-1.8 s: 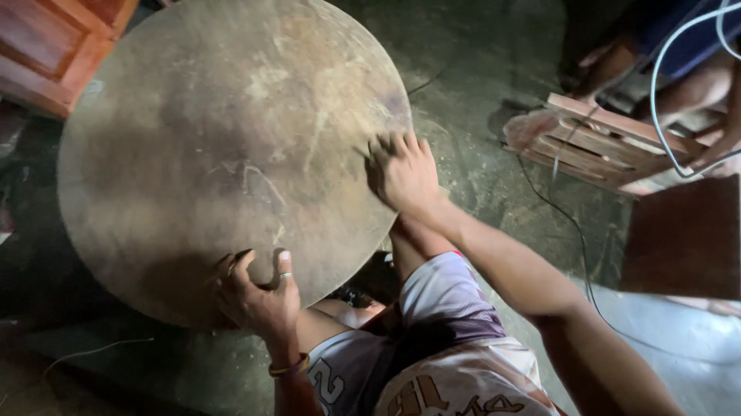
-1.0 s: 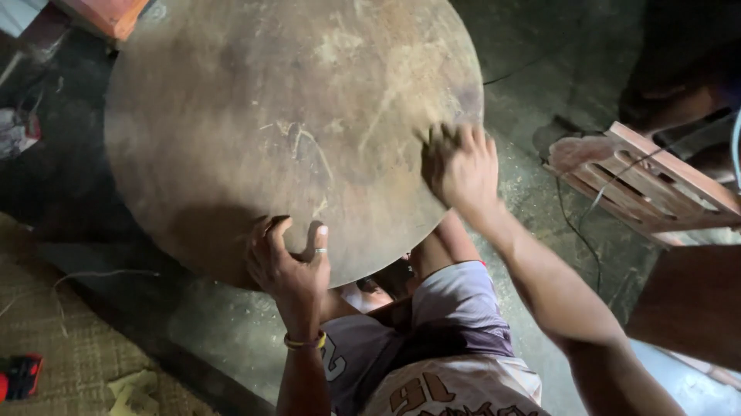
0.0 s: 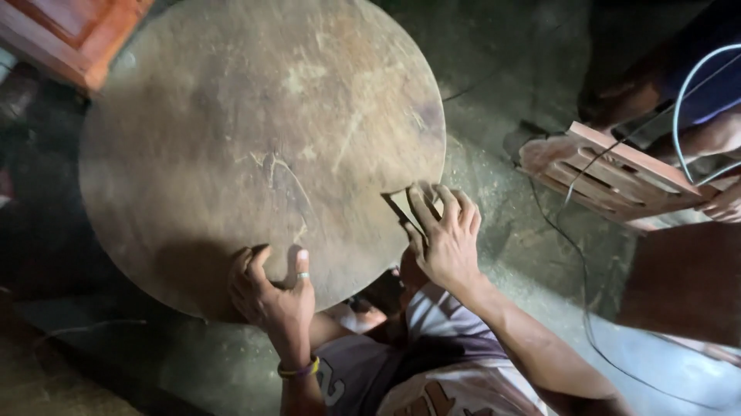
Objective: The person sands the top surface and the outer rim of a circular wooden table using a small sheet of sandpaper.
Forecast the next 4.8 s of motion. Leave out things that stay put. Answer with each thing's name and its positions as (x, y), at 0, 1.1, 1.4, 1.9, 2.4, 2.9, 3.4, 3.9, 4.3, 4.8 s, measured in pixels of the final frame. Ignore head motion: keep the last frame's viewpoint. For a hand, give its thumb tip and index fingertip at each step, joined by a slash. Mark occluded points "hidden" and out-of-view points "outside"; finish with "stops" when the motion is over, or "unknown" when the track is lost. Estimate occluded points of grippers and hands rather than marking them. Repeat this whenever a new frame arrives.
small folded sandpaper sheet: (417, 205) (394, 144) (374, 95) (361, 230) (323, 191) (318, 179) (330, 253) (332, 246) (320, 289) (284, 283)
left hand: (297, 254)/(270, 251) (310, 257)/(276, 252) (311, 255)/(272, 259) (300, 262)/(259, 263) (280, 265)/(254, 266) (280, 272)/(261, 268) (287, 268)/(259, 263) (391, 265)/(330, 221) (361, 294)/(322, 262) (318, 296)/(302, 264)
right hand: (406, 227)/(412, 190) (366, 173)/(388, 122) (346, 124)/(371, 77) (331, 287)/(337, 221) (298, 244)/(295, 183) (287, 229)/(291, 170) (315, 290)/(314, 228) (371, 197)/(365, 173) (374, 200)/(370, 175) (377, 202)/(372, 179)

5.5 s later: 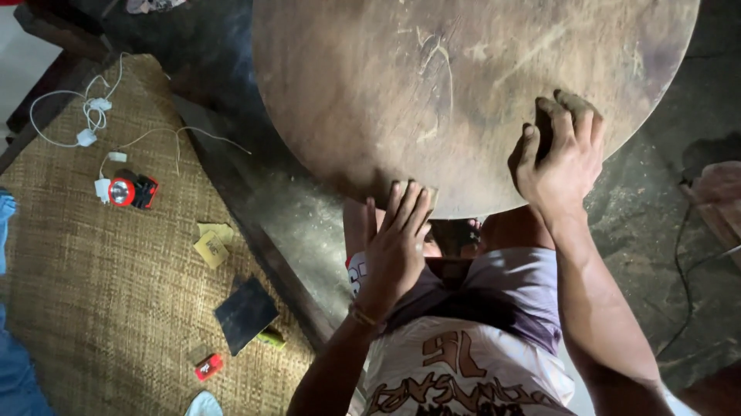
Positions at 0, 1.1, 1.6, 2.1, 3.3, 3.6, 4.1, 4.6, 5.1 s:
small folded sandpaper sheet: (417, 201) (430, 210) (436, 212) (398, 203) (578, 164) (552, 185) (605, 148) (612, 133) (633, 125)
left hand: (429, 229)/(427, 189) (437, 224)/(448, 197) (446, 230)/(453, 201) (403, 230)/(417, 210) (399, 142)/(389, 133) (401, 144)/(391, 135) (403, 144)/(393, 134) (403, 143)/(393, 133) (408, 146)/(396, 137)
right hand: (529, 131)/(540, 105) (524, 126)/(531, 106) (524, 131)/(531, 110) (533, 129)/(535, 115) (546, 158)/(590, 159) (533, 176)/(564, 179) (578, 136)/(597, 155) (587, 120)/(596, 138) (608, 103)/(618, 126)

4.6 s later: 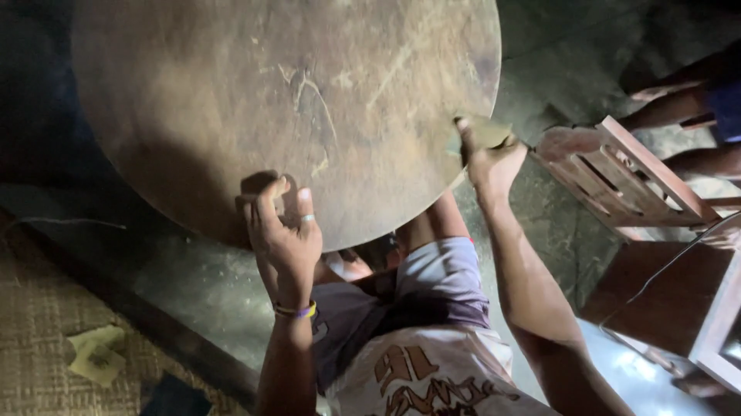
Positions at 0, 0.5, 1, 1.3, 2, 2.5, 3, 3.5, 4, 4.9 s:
small folded sandpaper sheet: (479, 136) (493, 127) (507, 120) (502, 104) (500, 126) (499, 103) (503, 102) (503, 105) (499, 102) (496, 94)
left hand: (300, 190)/(286, 182) (307, 191)/(291, 185) (307, 186)/(290, 183) (307, 186)/(289, 180) (312, 192)/(284, 181) (316, 192)/(284, 181) (319, 193)/(286, 181) (316, 196)/(286, 185) (315, 192)/(283, 181) (321, 197)/(283, 181)
right hand: (458, 129)/(469, 143) (469, 112)/(482, 130) (479, 110)/(501, 116) (485, 92)/(506, 89) (490, 100)/(503, 124) (496, 83)/(507, 113) (493, 82)/(495, 108) (487, 84)/(491, 110) (492, 80)/(496, 114) (493, 68)/(493, 97)

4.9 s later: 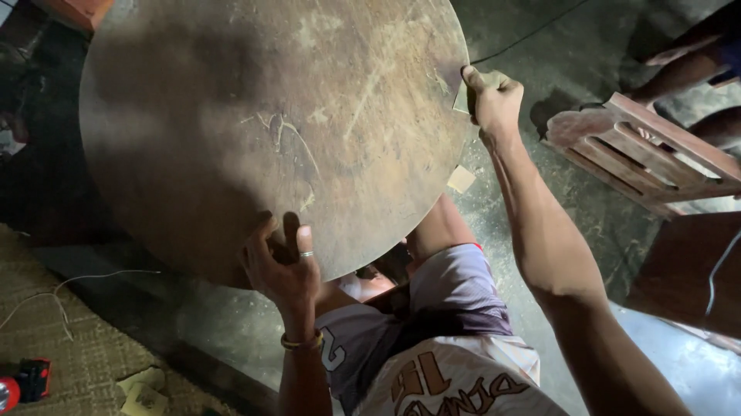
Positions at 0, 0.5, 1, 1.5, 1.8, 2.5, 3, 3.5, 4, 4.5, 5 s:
small folded sandpaper sheet: (474, 95) (467, 87) (467, 129) (465, 148) (467, 142) (451, 181) (475, 168) (469, 130) (460, 118) (461, 107) (452, 131)
left hand: (309, 228)/(273, 219) (299, 221)/(271, 216) (305, 223)/(269, 218) (303, 222)/(270, 216) (302, 219)/(269, 212) (306, 224)/(273, 218) (309, 224)/(275, 217) (311, 225)/(277, 218) (303, 221)/(273, 217) (299, 220)/(272, 218) (294, 212)/(269, 210)
right hand: (465, 70)/(470, 98) (461, 64)/(477, 94) (460, 107)/(464, 133) (462, 128)/(462, 156) (470, 128)/(465, 156) (444, 152)/(452, 177) (469, 140)/(476, 167) (462, 111)/(469, 140) (450, 94)/(471, 121) (457, 82)/(480, 106) (440, 108)/(469, 137)

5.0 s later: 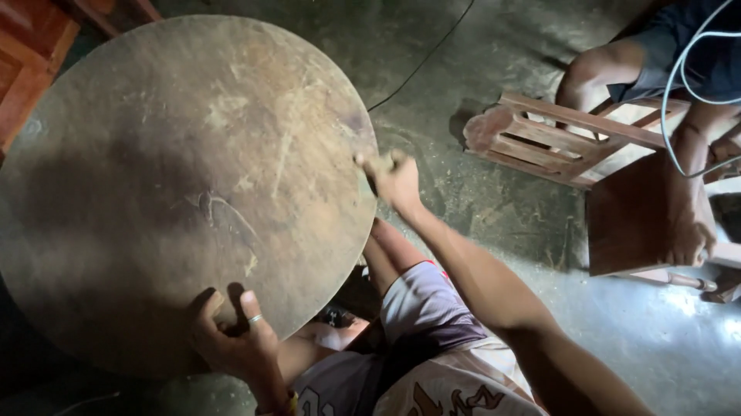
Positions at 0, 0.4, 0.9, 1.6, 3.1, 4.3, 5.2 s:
small folded sandpaper sheet: (373, 173) (371, 198) (366, 143) (370, 168) (352, 89) (350, 94) (383, 197)
right hand: (356, 156)/(389, 174) (352, 179)/(379, 202) (350, 130)/(371, 140) (352, 148)/(375, 163) (335, 72)/(354, 89) (332, 76)/(333, 78) (367, 173)/(387, 197)

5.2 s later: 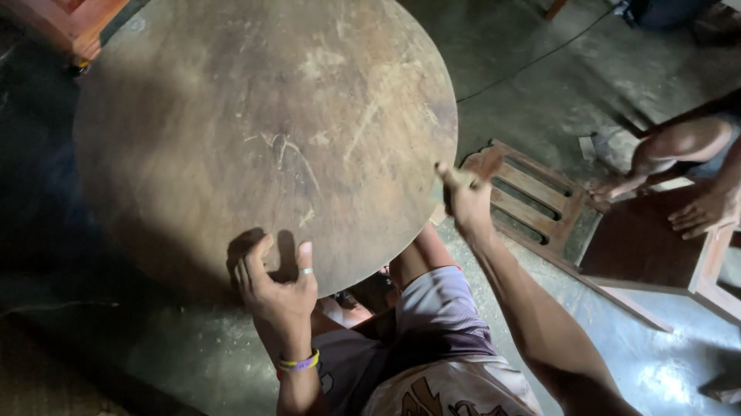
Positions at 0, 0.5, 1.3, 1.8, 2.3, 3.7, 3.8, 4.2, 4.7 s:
small folded sandpaper sheet: (449, 185) (457, 162) (447, 123) (449, 173) (439, 174) (432, 199) (445, 176) (443, 179) (436, 196)
right hand: (440, 157)/(453, 187) (449, 135)/(464, 163) (442, 100)/(463, 128) (440, 153)/(449, 172) (429, 157)/(442, 161) (416, 184)/(435, 188) (426, 167)/(440, 176) (436, 176)/(447, 181) (427, 194)/(444, 199)

